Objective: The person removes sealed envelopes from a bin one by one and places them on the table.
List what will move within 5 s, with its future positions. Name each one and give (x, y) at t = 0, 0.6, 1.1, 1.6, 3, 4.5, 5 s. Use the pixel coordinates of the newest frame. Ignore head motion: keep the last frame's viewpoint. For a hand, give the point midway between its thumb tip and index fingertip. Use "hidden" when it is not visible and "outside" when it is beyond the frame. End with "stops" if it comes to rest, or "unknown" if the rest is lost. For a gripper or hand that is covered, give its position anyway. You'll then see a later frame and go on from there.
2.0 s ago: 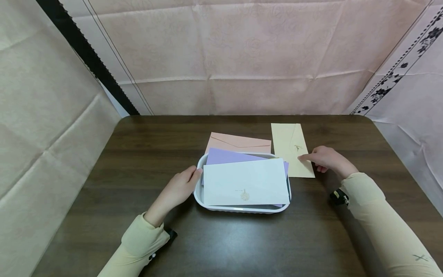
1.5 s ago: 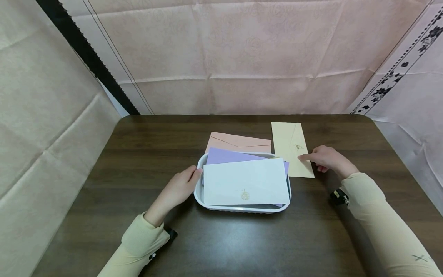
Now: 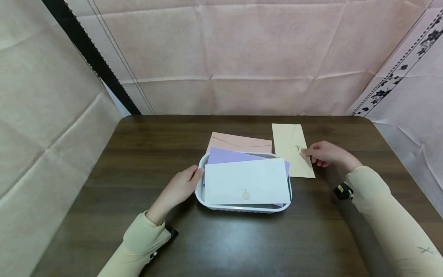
right hand: (304, 155) (295, 146) (280, 142) (274, 147) (249, 163) (242, 171) (241, 170)

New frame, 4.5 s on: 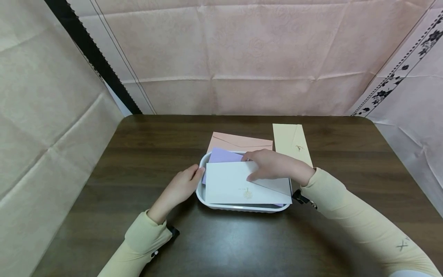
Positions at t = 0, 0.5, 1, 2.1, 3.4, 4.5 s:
white envelope: (248, 182) (248, 183) (248, 183) (251, 177) (282, 142) (340, 126)
right hand: (242, 170) (241, 170) (241, 168) (245, 158) (285, 123) (350, 113)

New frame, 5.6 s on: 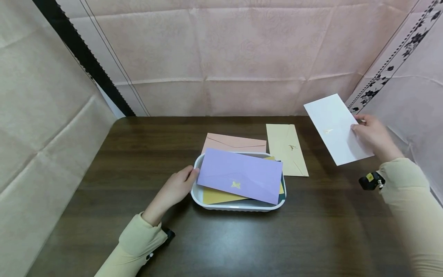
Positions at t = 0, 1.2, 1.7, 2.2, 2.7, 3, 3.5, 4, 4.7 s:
white envelope: (338, 129) hidden (331, 144) (329, 146) (327, 147) (328, 148) (326, 149) stops

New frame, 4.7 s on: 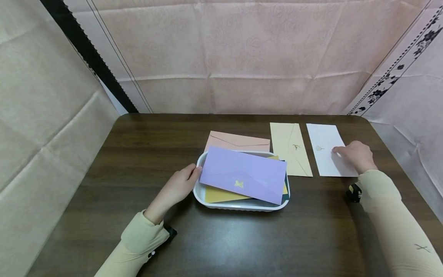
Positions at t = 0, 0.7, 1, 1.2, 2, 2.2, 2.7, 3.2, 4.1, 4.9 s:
right hand: (339, 151) (338, 151) (335, 151) (336, 150) (335, 152) (338, 151) (341, 140) (328, 132) (286, 135) (268, 151)

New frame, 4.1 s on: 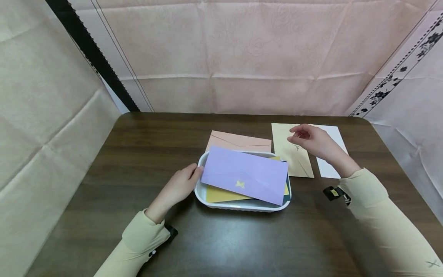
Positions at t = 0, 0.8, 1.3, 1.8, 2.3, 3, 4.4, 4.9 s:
white plastic bin: (243, 182) (243, 182) (243, 182) (243, 183) (238, 183) (210, 187) (188, 189) (188, 188)
left hand: (200, 173) (200, 173) (201, 173) (200, 173) (196, 175) (169, 180) (148, 181) (149, 180)
right hand: (288, 135) (270, 152) (275, 155) (273, 158) (270, 159) (245, 163) (225, 166) (224, 158)

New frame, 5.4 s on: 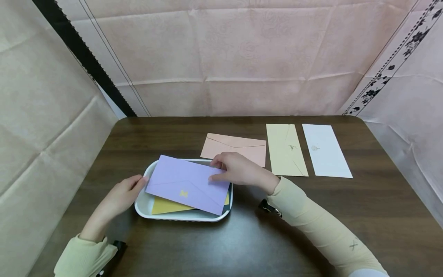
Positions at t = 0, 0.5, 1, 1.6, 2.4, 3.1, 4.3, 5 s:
purple envelope with butterfly seal: (190, 184) (189, 184) (189, 184) (200, 175) (231, 160) (265, 156) (280, 181) (276, 198)
right hand: (209, 174) (208, 175) (210, 167) (219, 152) (250, 139) (287, 137) (298, 161) (297, 181)

